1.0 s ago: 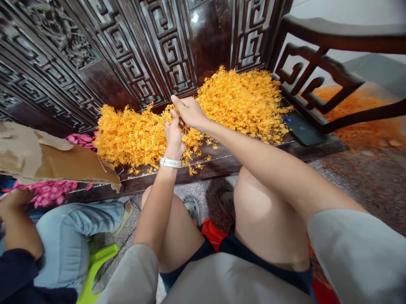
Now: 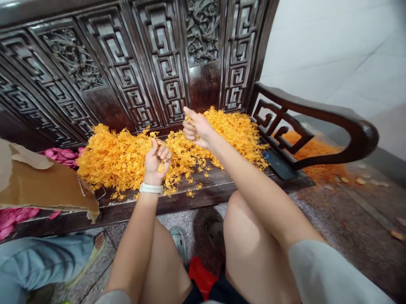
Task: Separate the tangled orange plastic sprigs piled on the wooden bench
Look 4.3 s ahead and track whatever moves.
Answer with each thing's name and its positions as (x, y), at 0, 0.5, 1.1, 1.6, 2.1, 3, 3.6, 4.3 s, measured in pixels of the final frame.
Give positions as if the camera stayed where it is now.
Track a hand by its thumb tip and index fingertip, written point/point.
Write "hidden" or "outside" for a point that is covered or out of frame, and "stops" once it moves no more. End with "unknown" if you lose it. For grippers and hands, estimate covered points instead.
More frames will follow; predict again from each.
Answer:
orange plastic sprig: (164, 155) (171, 150) (172, 152) (174, 159) (175, 153) (180, 160) (171, 158) (161, 149)
left hand: (154, 135)/(159, 143) (176, 138)/(171, 140) (153, 133)/(162, 138) (176, 140)/(176, 146) (174, 141)/(172, 143) (176, 139)/(175, 143) (169, 142)/(166, 145) (155, 133)/(158, 131)
right hand: (183, 102)/(192, 121) (180, 125)/(184, 132) (177, 124)/(180, 127) (174, 137)/(175, 132) (174, 116)/(175, 129) unknown

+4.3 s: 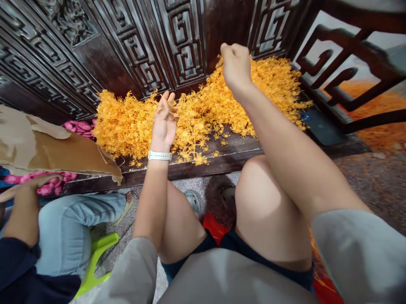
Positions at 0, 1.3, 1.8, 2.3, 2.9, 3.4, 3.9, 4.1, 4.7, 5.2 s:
orange plastic sprig: (173, 115) (172, 105) (179, 107) (169, 107) (170, 108) (167, 102) (169, 110) (169, 117) (153, 110) (167, 102)
left hand: (164, 94)/(167, 92) (182, 100)/(177, 107) (182, 103)/(180, 110) unknown
right hand: (219, 43)/(224, 60) (181, 94)/(188, 103) (173, 91)/(188, 100) (173, 104)/(187, 111) (174, 88)/(186, 110) (168, 95)/(183, 102) (173, 117)/(186, 117) (176, 127)/(193, 121) (220, 75)/(221, 85) (185, 58)/(182, 77)

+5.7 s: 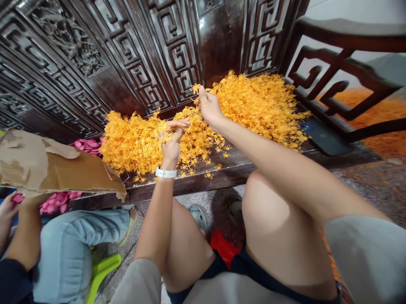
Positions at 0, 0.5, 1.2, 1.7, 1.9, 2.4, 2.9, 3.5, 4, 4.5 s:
orange plastic sprig: (173, 127) (175, 118) (176, 127) (165, 126) (163, 130) (170, 126) (174, 127) (165, 130) (173, 131) (202, 137)
left hand: (184, 124)/(184, 127) (171, 117)/(177, 118) (178, 120)/(181, 122) (156, 119)/(167, 129) (158, 115)/(168, 125) (182, 122)/(178, 132) (181, 121)/(180, 132) (152, 116)/(169, 119) (158, 113)/(168, 130) (217, 120)/(207, 121)
right hand: (198, 80)/(195, 99) (176, 94)/(190, 108) (169, 108)/(185, 117) (159, 94)/(179, 113) (183, 79)/(198, 89) (182, 107)/(190, 110) (172, 120)/(184, 117) (211, 48)/(200, 62) (187, 107)/(189, 118) (203, 118)/(211, 125)

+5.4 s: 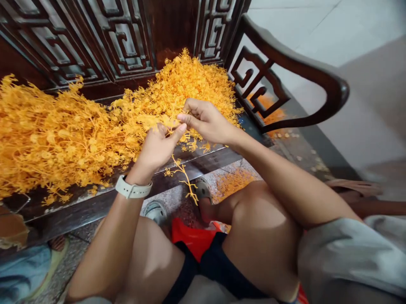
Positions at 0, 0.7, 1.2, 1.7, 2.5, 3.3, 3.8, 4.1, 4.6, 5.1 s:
orange plastic sprig: (174, 148) (185, 173) (173, 154) (173, 141) (157, 150) (158, 139) (147, 127) (157, 118) (164, 116) (158, 120)
left hand: (188, 127)/(178, 136) (195, 165)/(173, 158) (176, 146)/(156, 147) (170, 110)/(173, 122) (182, 146)/(172, 156) (150, 101)/(151, 96) (101, 89)/(131, 86) (158, 103)/(153, 96) (170, 106)/(168, 117) (165, 112)/(159, 108)
right hand: (173, 118)/(190, 122) (171, 118)/(193, 140) (155, 80)/(181, 117) (168, 55)/(180, 91) (144, 89)/(173, 113) (169, 60)/(160, 82) (146, 78)/(156, 83) (155, 60)/(155, 79) (163, 56)/(151, 87) unknown

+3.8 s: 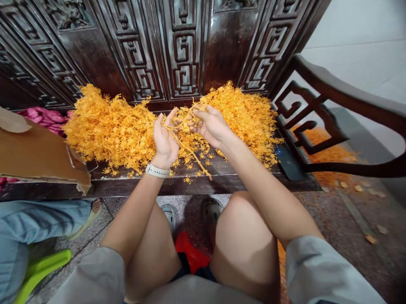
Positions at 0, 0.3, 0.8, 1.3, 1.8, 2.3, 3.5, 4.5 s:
orange plastic sprig: (181, 137) (190, 132) (196, 132) (191, 133) (185, 140) (184, 139) (193, 142) (192, 151)
left hand: (161, 108)/(179, 108) (194, 121)/(192, 116) (202, 125)/(199, 133) (197, 129)/(193, 125) (183, 116)/(184, 118) (196, 125)/(191, 125) (199, 129)/(194, 128) (204, 135)/(192, 141)
right hand: (190, 104)/(196, 108) (199, 94)/(197, 105) (205, 92)/(192, 109) unknown

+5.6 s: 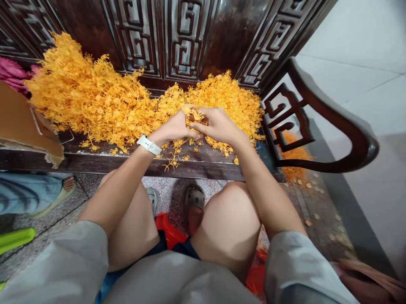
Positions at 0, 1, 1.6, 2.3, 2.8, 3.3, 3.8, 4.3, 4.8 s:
orange plastic sprig: (189, 125) (161, 108) (166, 94) (160, 91) (171, 72) (230, 52) (225, 72) (214, 86) (173, 89)
left hand: (198, 130)/(193, 106) (163, 102)/(158, 104) (162, 73)/(173, 88) (147, 65)/(155, 81) (164, 77)/(169, 79) (179, 115)/(177, 116) (194, 127)/(198, 108) (183, 119)/(193, 113) (184, 88)/(185, 92)
right hand: (189, 121)/(194, 123) (189, 137)/(186, 121) (176, 121)/(179, 122) (185, 94)/(191, 106) (209, 71)/(204, 88) (263, 53)/(250, 76) (226, 66)/(214, 79) (210, 80)/(203, 91) (193, 121)/(197, 126)

